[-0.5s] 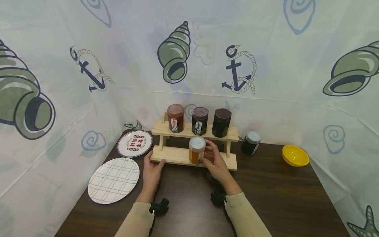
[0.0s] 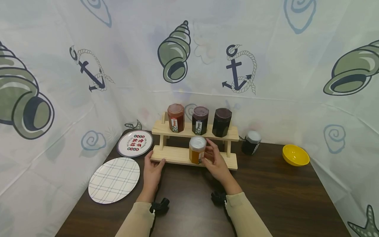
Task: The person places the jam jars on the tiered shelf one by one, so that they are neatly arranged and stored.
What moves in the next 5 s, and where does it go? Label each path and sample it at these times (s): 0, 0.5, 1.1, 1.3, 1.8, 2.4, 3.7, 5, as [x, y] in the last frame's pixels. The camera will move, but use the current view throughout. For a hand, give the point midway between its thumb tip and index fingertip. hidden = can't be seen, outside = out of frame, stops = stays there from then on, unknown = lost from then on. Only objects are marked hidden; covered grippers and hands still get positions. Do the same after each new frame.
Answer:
dark jam jar with white lid: [251, 143] [251, 143] [251, 143] [251, 143] [251, 143] [251, 142] [252, 145] [259, 152]
right hand: [199, 149] [208, 146] [257, 147] [262, 145] [256, 142] [250, 140] [245, 144] [253, 150]

